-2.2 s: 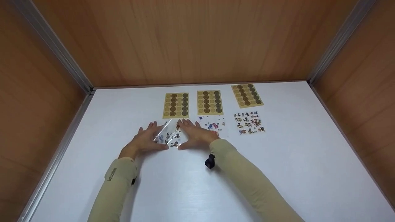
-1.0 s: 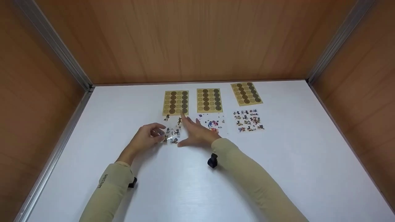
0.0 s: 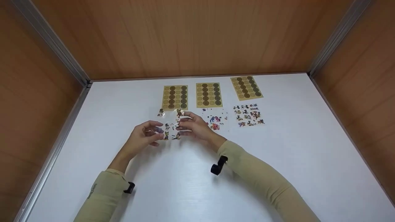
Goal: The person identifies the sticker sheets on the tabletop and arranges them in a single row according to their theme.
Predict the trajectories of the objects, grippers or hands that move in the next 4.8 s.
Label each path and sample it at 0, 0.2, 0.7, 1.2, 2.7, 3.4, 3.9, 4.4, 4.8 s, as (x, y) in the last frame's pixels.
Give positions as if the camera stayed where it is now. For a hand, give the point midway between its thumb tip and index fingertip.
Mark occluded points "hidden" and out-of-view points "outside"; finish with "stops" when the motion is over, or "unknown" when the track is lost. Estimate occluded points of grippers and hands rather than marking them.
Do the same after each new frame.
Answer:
clear sticker sheet with cartoon puppies: (167, 124) (167, 124) (162, 126) (140, 132) (129, 136) stops
left hand: (160, 131) (160, 131) (147, 126) (125, 131) (116, 135) (115, 135) (113, 135) (113, 134) (132, 127)
right hand: (176, 120) (177, 120) (172, 121) (151, 127) (138, 143) (139, 141) (138, 142) (138, 143) (153, 134)

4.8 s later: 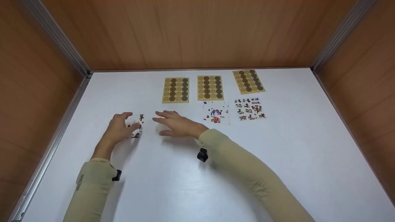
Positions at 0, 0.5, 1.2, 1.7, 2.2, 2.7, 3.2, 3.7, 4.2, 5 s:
left hand: (133, 119) (188, 114) (208, 114) (207, 113) (208, 114) (208, 114) (207, 115) stops
right hand: (154, 126) (202, 109) (224, 113) stops

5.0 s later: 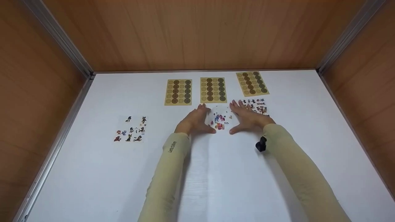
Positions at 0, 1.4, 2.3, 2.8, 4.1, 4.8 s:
clear sticker sheet with colorful ponies: (219, 117) (223, 117) (225, 116) (227, 115) (204, 124) (183, 122)
left hand: (210, 121) (214, 122) (217, 118) (220, 119) (193, 125) (171, 122)
right hand: (227, 118) (227, 117) (229, 115) (235, 109) (213, 120) (194, 115)

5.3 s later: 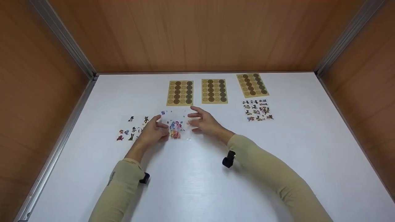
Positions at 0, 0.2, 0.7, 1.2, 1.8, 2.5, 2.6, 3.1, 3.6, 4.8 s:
clear sticker sheet with colorful ponies: (175, 125) (173, 127) (172, 129) (170, 129) stops
left hand: (162, 123) (158, 124) (159, 126) (162, 128) (163, 132) (162, 130) (162, 130) (162, 131) (162, 130) (240, 116)
right hand: (187, 115) (184, 118) (179, 134) (176, 133) stops

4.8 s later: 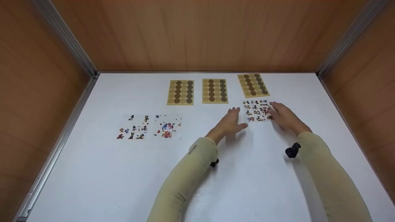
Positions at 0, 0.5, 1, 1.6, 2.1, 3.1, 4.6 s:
left hand: (240, 116) (248, 115) (248, 114) (248, 114) (248, 114) (249, 115) (247, 111)
right hand: (266, 106) (269, 110) (266, 113) (264, 118) (264, 119) (263, 119) (259, 119)

